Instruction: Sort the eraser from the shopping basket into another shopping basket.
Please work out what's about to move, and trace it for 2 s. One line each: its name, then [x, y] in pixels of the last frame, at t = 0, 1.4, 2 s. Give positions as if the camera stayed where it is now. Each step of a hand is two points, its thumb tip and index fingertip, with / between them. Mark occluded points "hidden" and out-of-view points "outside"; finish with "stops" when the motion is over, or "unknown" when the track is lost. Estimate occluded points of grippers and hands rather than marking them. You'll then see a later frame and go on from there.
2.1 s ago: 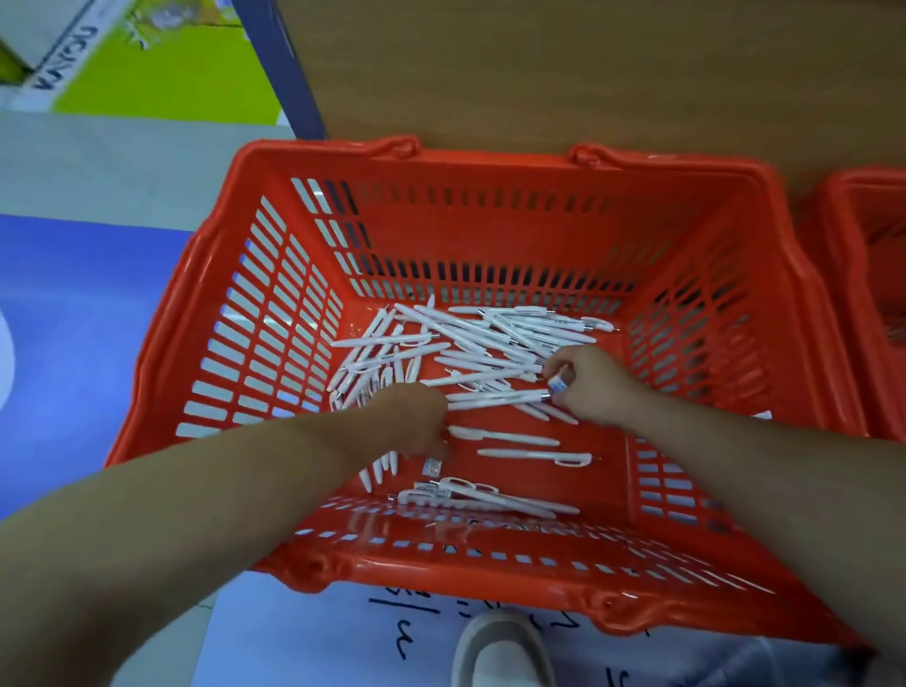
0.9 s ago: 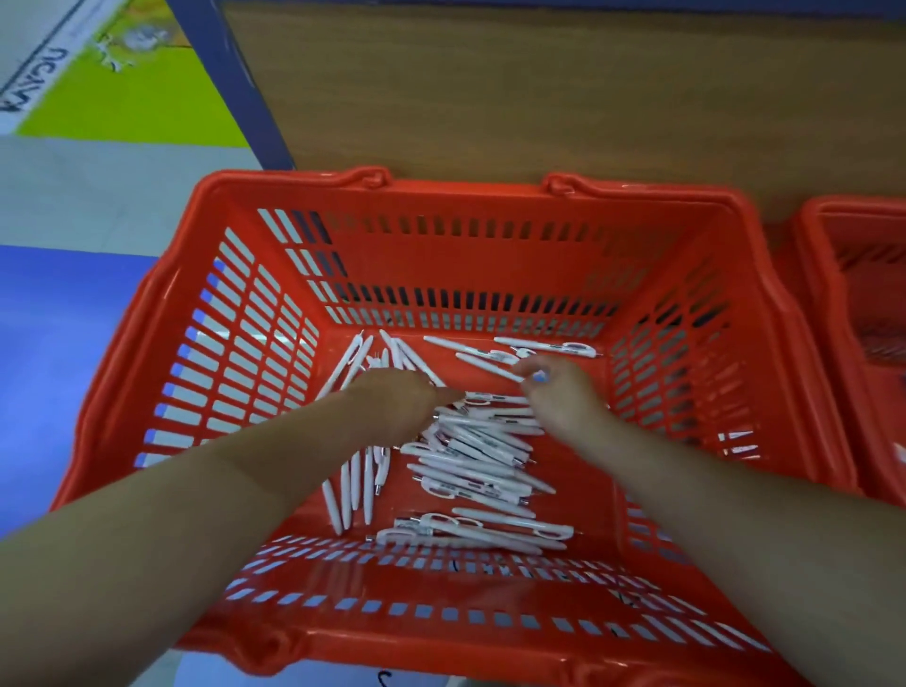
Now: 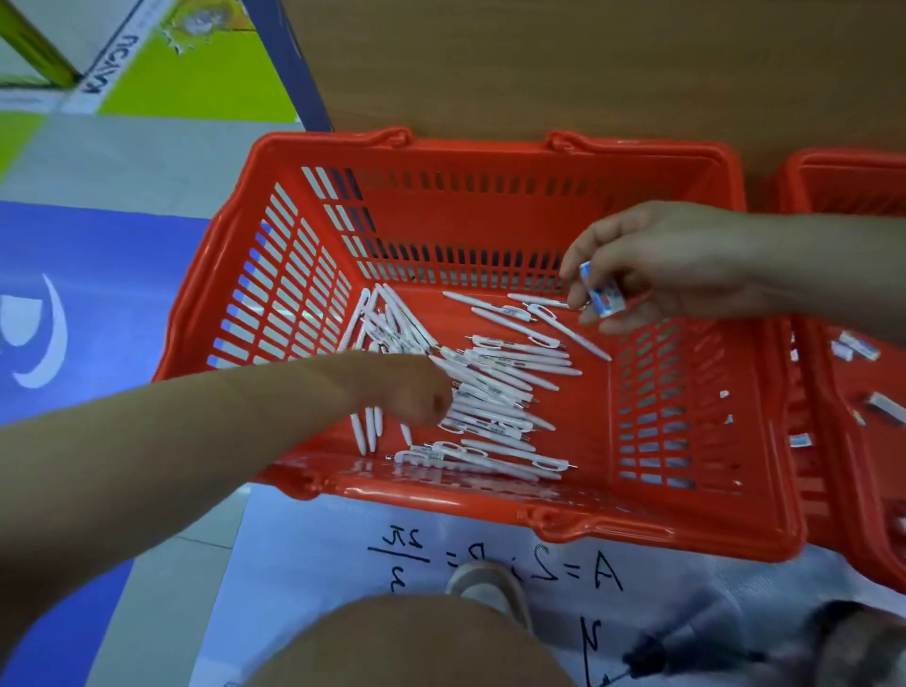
pile of white pens: [460, 382] [470, 332] [470, 332]
small Pilot eraser: [602, 290] outside hidden
left hand: [429, 416]/[429, 425] outside [901, 383]/[879, 392]
right hand: [585, 284]/[561, 281] outside outside

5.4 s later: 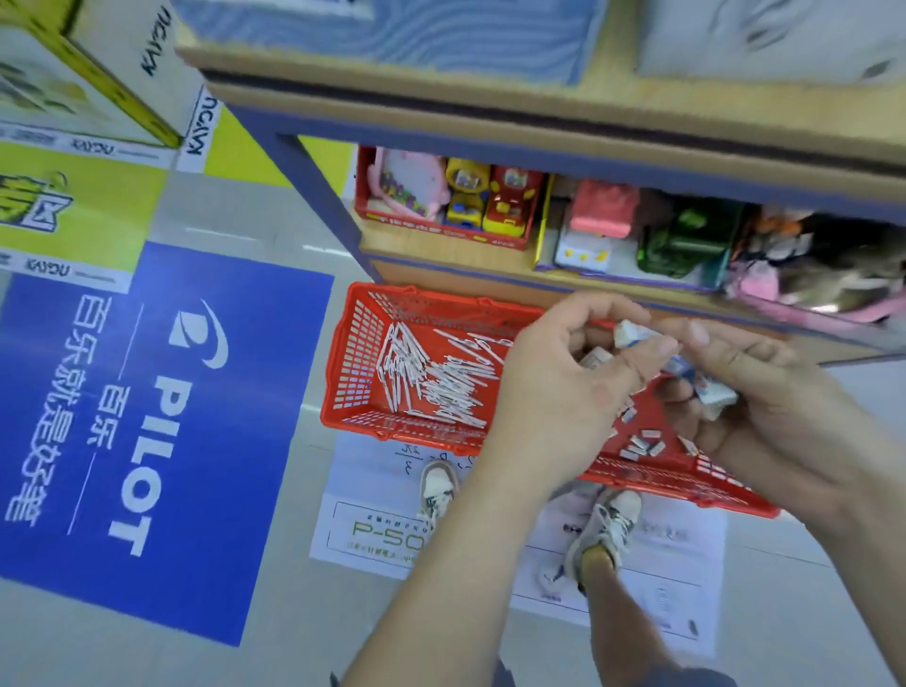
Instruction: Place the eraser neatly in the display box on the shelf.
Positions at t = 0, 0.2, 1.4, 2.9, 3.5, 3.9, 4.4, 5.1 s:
small Pilot eraser: [648, 344] outside hidden outside outside stops
small Pilot eraser: [712, 392] outside hidden hidden hidden outside outside hidden
left hand: [666, 340]/[652, 323] [889, 312]/outside outside outside outside outside outside outside
right hand: [689, 356]/[635, 341] outside/[879, 298] outside outside outside outside outside outside

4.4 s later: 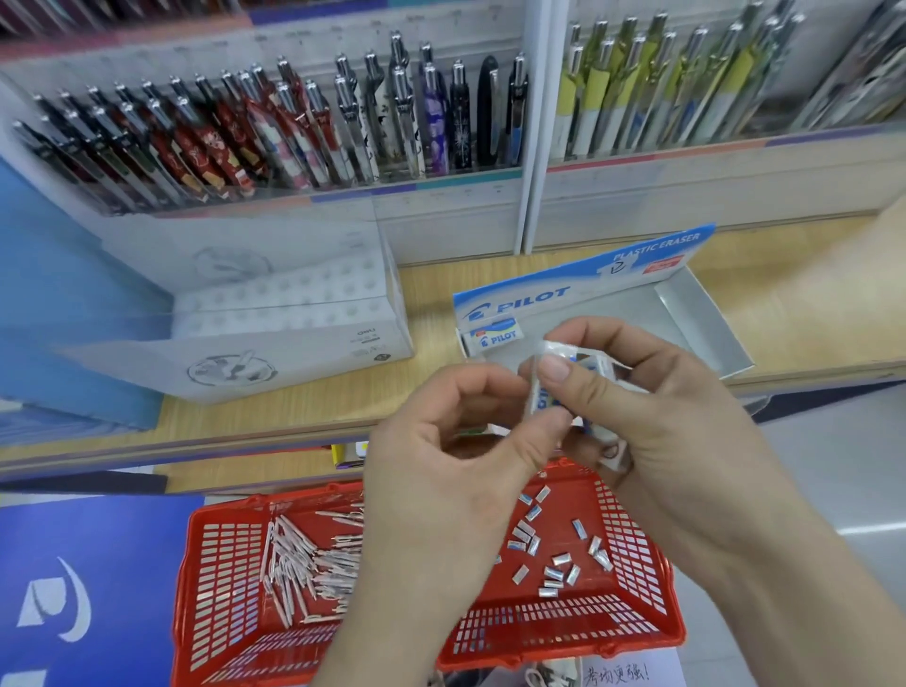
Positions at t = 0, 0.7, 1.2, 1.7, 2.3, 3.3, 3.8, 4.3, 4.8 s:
small Pilot eraser: [555, 385] [515, 359] [494, 356] [505, 351] stops
small Pilot eraser: [597, 368] [585, 345] [552, 338] [576, 338] [526, 365] [530, 385] [514, 370] [515, 352] [516, 335]
small Pilot eraser: [612, 450] hidden hidden [632, 407] hidden hidden hidden [583, 360] [550, 377]
left hand: [580, 413]/[545, 388] [485, 366]/[486, 342] [483, 357]/[477, 335] [511, 362]/[511, 331] [503, 357]/[512, 352] [525, 382]/[514, 347] [521, 369]/[508, 312] [577, 393]/[576, 338] [576, 409]/[544, 339]
right hand: [541, 386]/[535, 361] [519, 356]/[533, 345] [501, 349]/[511, 330] [553, 324]/[544, 319] [526, 384]/[525, 352] [547, 365]/[547, 379] [517, 355]/[522, 344] [592, 341]/[558, 298] [558, 382]/[535, 346]

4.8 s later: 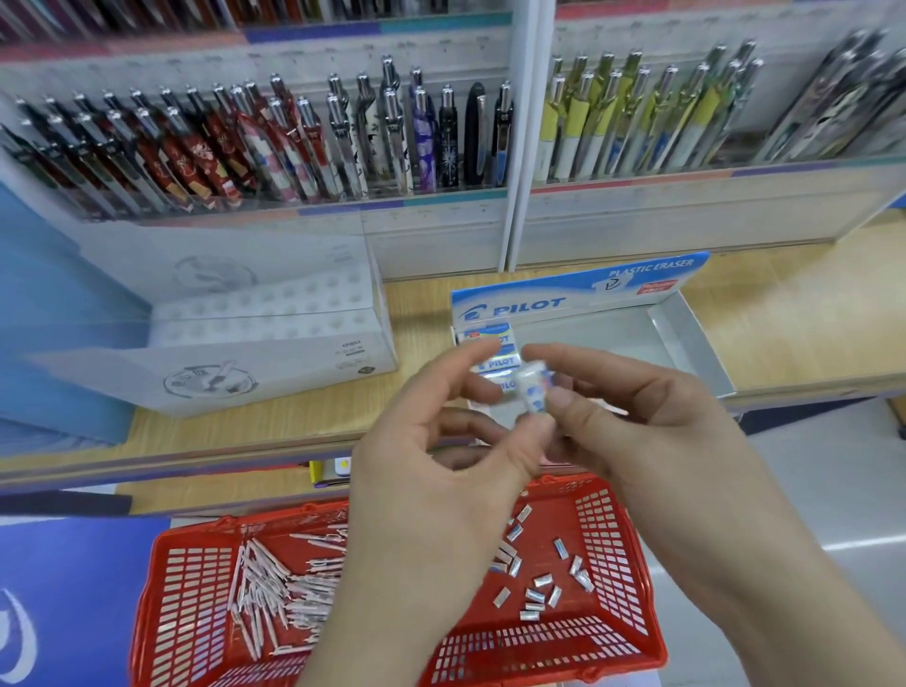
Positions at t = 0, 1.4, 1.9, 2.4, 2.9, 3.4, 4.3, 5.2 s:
small Pilot eraser: [534, 390] [509, 382] stops
small Pilot eraser: hidden hidden hidden hidden hidden [520, 572] [718, 569] [521, 385]
small Pilot eraser: hidden hidden hidden hidden hidden [506, 576] [631, 617] [440, 395]
small Pilot eraser: hidden hidden hidden hidden hidden [553, 593] [796, 594] [597, 358]
left hand: [560, 421]/[529, 352] [463, 358]/[475, 336] [475, 558]/[504, 559] [481, 597]/[489, 586] [500, 565]/[506, 547] [520, 568]/[527, 561] [734, 586]/[711, 573] [480, 367]/[491, 351]
right hand: [542, 395]/[520, 359] [569, 342]/[540, 316] [627, 590]/[612, 583] [553, 601]/[549, 589] [534, 573]/[538, 563] [544, 583]/[537, 558] [725, 552]/[690, 538] [537, 366]/[539, 375]

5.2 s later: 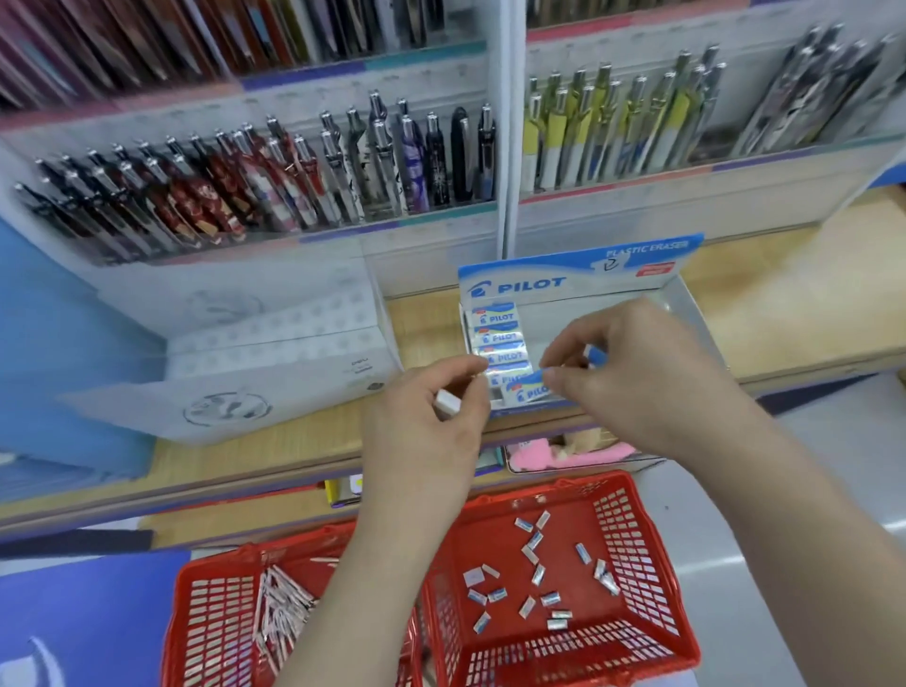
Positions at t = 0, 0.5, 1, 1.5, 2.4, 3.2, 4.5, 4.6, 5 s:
small Pilot eraser: [525, 388] [515, 420] [526, 415] stops
small Pilot eraser: hidden hidden [589, 384] [579, 358] [565, 323] [537, 322] [545, 319] stops
small Pilot eraser: [447, 404] [441, 422] [507, 424] [482, 385] hidden [464, 380] [554, 339] [555, 339] [555, 350]
small Pilot eraser: [596, 356] [570, 371] [634, 400] [660, 405] hidden hidden [636, 335] [633, 332] hidden
left hand: [484, 374]/[493, 358] [488, 395]/[499, 388] [607, 412]/[572, 324] [584, 341]/[558, 367] [534, 339]/[528, 308] [493, 354]/[483, 326] [548, 360]/[554, 321] [546, 355]/[550, 322] [577, 351]/[593, 298]
right hand: [539, 369]/[542, 377] [518, 389]/[528, 385] [581, 365]/[531, 335] [614, 357]/[572, 342] [583, 285]/[606, 348] [557, 299]/[564, 319] [566, 339]/[563, 317] [562, 336]/[563, 315] [562, 312]/[546, 300]

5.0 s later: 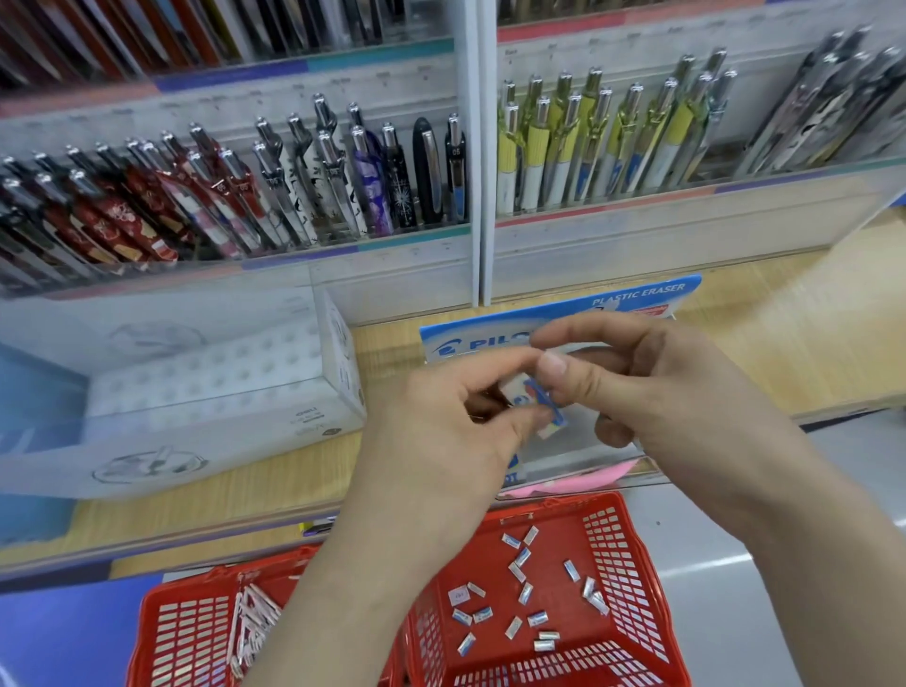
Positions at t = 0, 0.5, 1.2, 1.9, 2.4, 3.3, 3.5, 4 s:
blue and white Pilot display box: [566, 380] [566, 380] [566, 380] [566, 380] [566, 380] [571, 387] [570, 379] [576, 399]
small Pilot eraser: [532, 402] [542, 385] [529, 381] stops
small Pilot eraser: hidden hidden [613, 408] [554, 416] [558, 430] [538, 402] [536, 397] [550, 413]
left hand: [558, 404]/[576, 347] [485, 397]/[478, 345] [605, 445]/[571, 381] [527, 389]/[556, 408] [552, 447]/[549, 414] [455, 417]/[457, 378] [456, 413]/[453, 373] [422, 582]/[474, 561]
right hand: [539, 365]/[522, 344] [556, 371]/[562, 372] [598, 389]/[586, 324] [545, 435]/[559, 374] [560, 415]/[545, 417] [553, 410]/[534, 359] [556, 401]/[531, 371] [727, 524]/[716, 533]

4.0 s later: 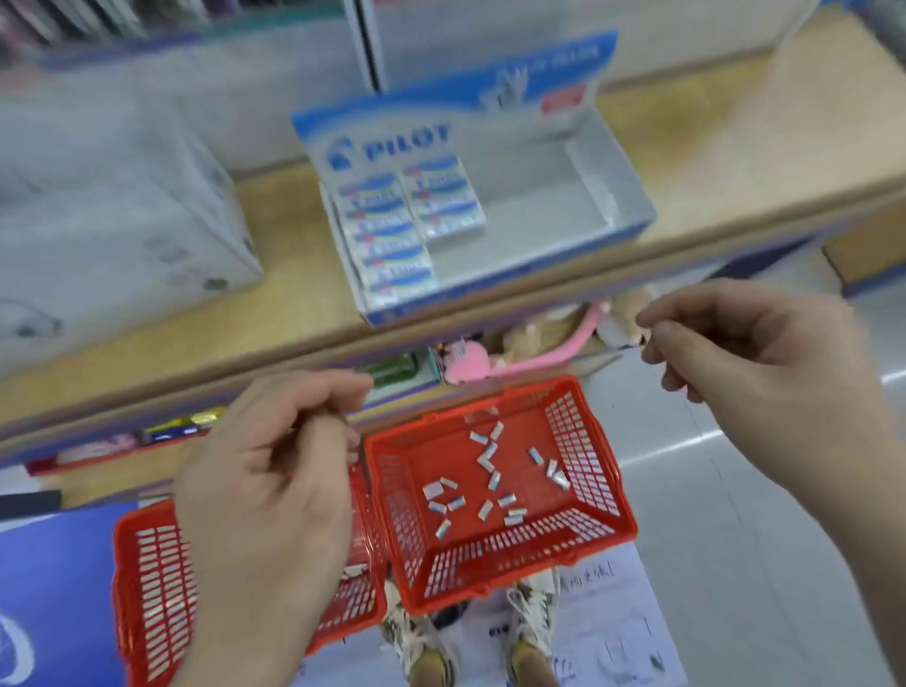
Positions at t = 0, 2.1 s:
left hand: [326, 417]/[377, 386] [541, 474]/[547, 468]
right hand: [648, 332]/[635, 336] [554, 459]/[556, 459]

